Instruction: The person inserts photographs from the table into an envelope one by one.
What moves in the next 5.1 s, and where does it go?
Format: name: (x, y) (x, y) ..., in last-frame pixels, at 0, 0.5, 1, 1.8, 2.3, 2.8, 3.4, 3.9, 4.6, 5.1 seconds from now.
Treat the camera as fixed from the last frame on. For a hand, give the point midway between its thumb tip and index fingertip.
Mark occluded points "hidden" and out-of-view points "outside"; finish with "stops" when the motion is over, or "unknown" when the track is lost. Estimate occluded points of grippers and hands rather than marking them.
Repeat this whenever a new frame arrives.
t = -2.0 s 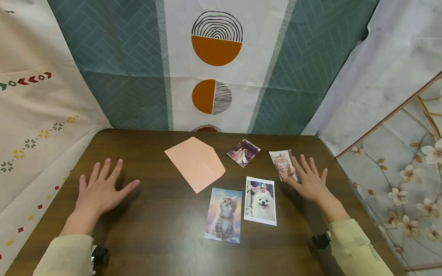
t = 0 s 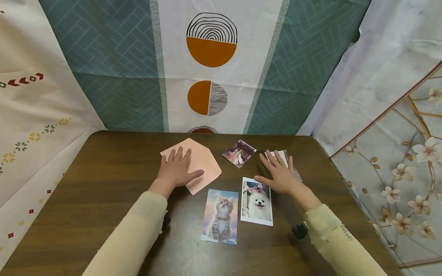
pink envelope: (192, 164) (192, 164) (191, 164) (174, 167) (170, 171) (168, 177) stops
right hand: (256, 167) (251, 169) (249, 171) (236, 180) (230, 188) (226, 184) (224, 182) (222, 186) (221, 190) (221, 190)

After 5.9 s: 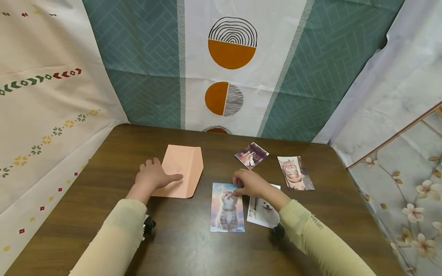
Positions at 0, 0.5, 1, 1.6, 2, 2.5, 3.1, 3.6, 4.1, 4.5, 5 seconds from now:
left hand: (165, 169) (169, 178) (166, 179) (165, 180) (164, 179) (164, 179) (166, 179) (165, 178) (166, 178) (164, 177) (163, 172)

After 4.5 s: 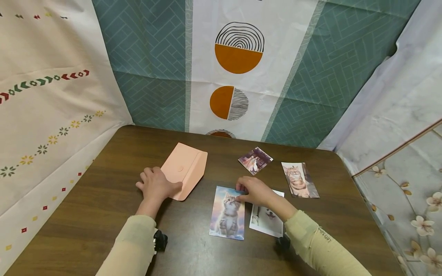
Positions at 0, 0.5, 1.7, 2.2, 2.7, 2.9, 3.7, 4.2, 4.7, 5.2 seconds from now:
pink envelope: (184, 170) (183, 167) (185, 159) (185, 159) (186, 158) (187, 159) (187, 157) (189, 157) (191, 159) (192, 159)
gray kitten photo with pastel background: (228, 212) (228, 213) (230, 214) (222, 203) (222, 199) (221, 199) (221, 194) (218, 175) (211, 169) (213, 169)
left hand: (167, 179) (167, 174) (173, 167) (173, 166) (174, 165) (174, 165) (174, 163) (176, 162) (179, 163) (180, 163)
right hand: (235, 196) (235, 196) (236, 193) (235, 184) (235, 180) (235, 180) (234, 175) (231, 155) (222, 150) (222, 150)

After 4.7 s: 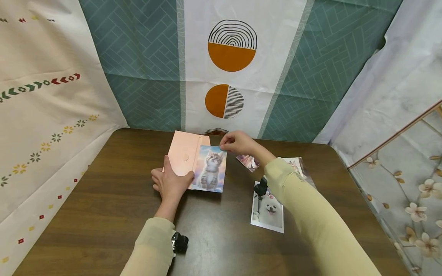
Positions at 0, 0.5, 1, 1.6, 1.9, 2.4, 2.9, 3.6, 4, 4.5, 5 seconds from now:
pink envelope: (189, 159) (190, 159) (190, 159) (192, 157) (195, 155) (197, 154) (198, 154) (199, 153) (199, 153) (201, 152) (203, 153)
gray kitten photo with pastel background: (209, 169) (211, 168) (210, 166) (212, 161) (212, 159) (210, 159) (209, 160) (211, 152) stops
left hand: (176, 164) (178, 164) (179, 164) (180, 162) (182, 161) (185, 160) (185, 160) (188, 159) (187, 160) (189, 158) (191, 157)
right hand: (219, 148) (219, 149) (217, 147) (219, 142) (219, 140) (214, 140) (215, 142) (219, 137) (215, 139) stops

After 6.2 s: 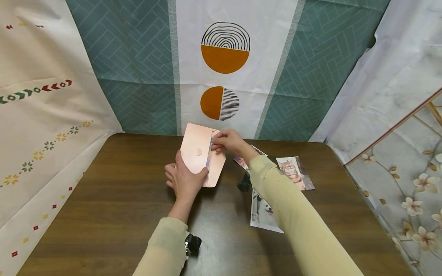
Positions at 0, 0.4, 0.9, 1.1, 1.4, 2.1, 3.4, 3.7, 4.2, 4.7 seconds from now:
right hand: (210, 140) (209, 143) (210, 144) (212, 144) (220, 142) (242, 144) (262, 146) (262, 148) (261, 153) (261, 155)

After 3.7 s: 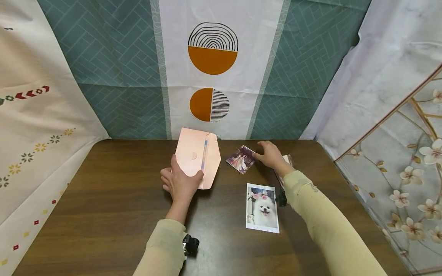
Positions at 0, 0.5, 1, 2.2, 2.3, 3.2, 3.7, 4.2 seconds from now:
photo of a woman in a dress: (242, 159) (243, 159) (242, 159) (241, 163) (241, 162) (232, 148) (219, 156) (219, 156)
right hand: (254, 148) (253, 153) (253, 156) (250, 154) (250, 152) (242, 134) (227, 139) (227, 141)

